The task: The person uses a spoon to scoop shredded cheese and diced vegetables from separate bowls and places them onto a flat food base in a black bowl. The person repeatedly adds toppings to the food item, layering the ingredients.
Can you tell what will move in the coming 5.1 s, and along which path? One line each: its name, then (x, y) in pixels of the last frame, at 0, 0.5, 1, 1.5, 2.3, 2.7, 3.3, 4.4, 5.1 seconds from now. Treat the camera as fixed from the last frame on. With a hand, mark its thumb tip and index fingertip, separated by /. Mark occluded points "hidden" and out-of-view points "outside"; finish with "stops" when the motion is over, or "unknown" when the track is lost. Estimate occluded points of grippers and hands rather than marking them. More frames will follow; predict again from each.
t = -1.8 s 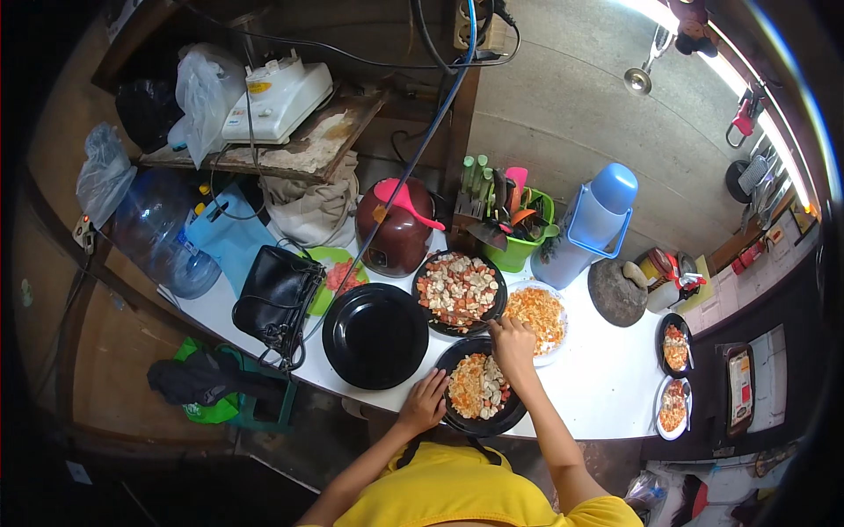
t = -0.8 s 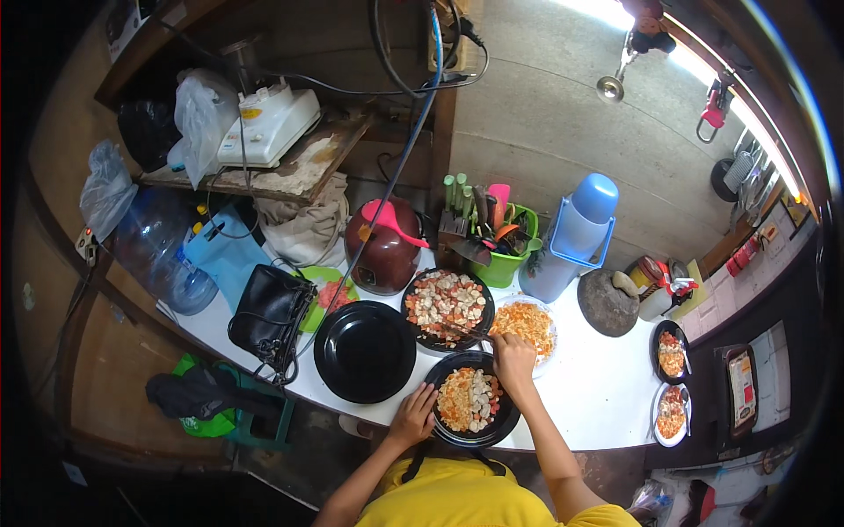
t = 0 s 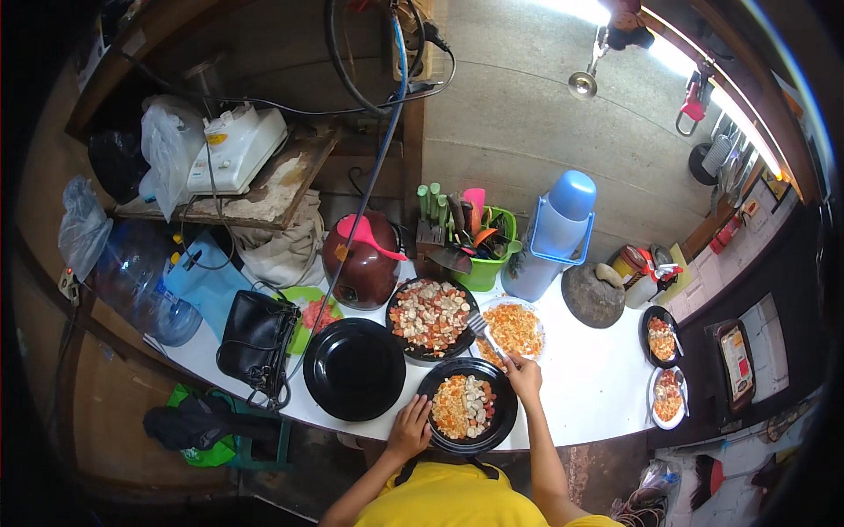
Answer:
metal fork: (492, 341) (482, 335) (471, 329) (478, 329) (470, 328) (478, 325) (478, 327) (486, 322) (517, 371)
right hand: (504, 359)/(508, 358) (500, 347)/(502, 341) (491, 337)/(491, 333) (496, 338)/(497, 337) (493, 333)/(493, 329) (501, 330)/(501, 327) (499, 333)/(496, 327) (507, 329)/(507, 324) (540, 379)/(541, 375)

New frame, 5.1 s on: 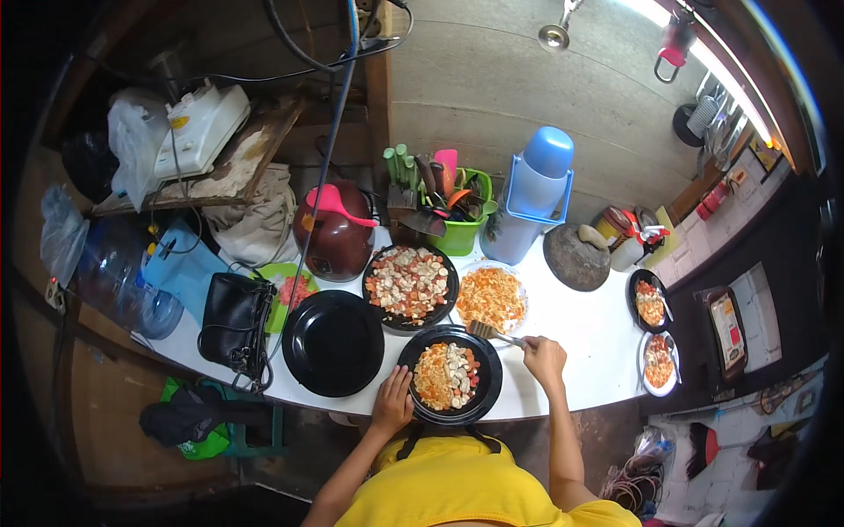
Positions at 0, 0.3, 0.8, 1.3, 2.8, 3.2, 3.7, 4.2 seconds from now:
metal fork: (501, 337) (504, 354) (493, 348) (490, 333) (452, 295) (465, 287) (477, 303) (471, 307)
right hand: (525, 345)/(526, 341) (530, 362)/(529, 357) (520, 353)/(517, 348) (518, 337)/(515, 332) (479, 302)/(475, 297) (490, 292)/(485, 288) (502, 310)/(500, 306) (496, 314)/(496, 310)

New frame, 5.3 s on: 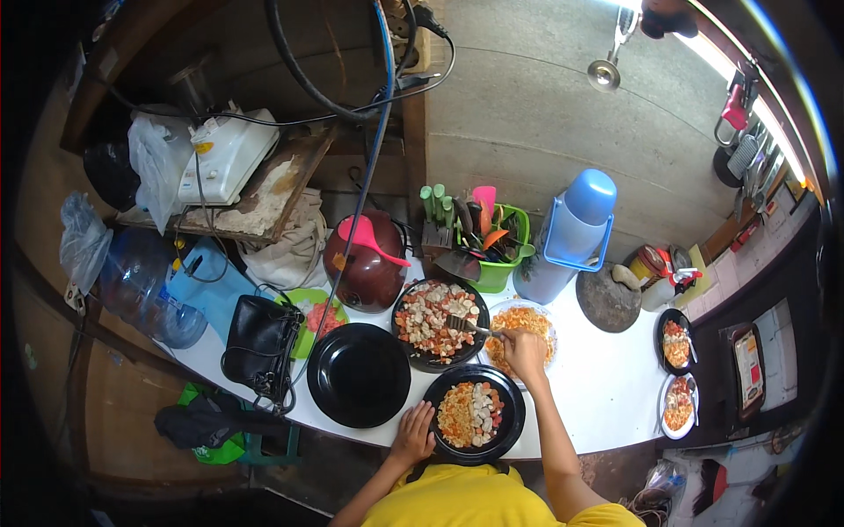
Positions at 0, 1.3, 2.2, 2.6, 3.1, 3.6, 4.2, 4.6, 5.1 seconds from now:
metal fork: (479, 329) (510, 360) (527, 397) (530, 387) (481, 339) (474, 334) stops
right hand: (504, 337)/(503, 333) (535, 369)/(534, 364) (549, 409)/(549, 405) (554, 398)/(551, 390) (506, 350)/(501, 338) (496, 339)/(491, 322) stops

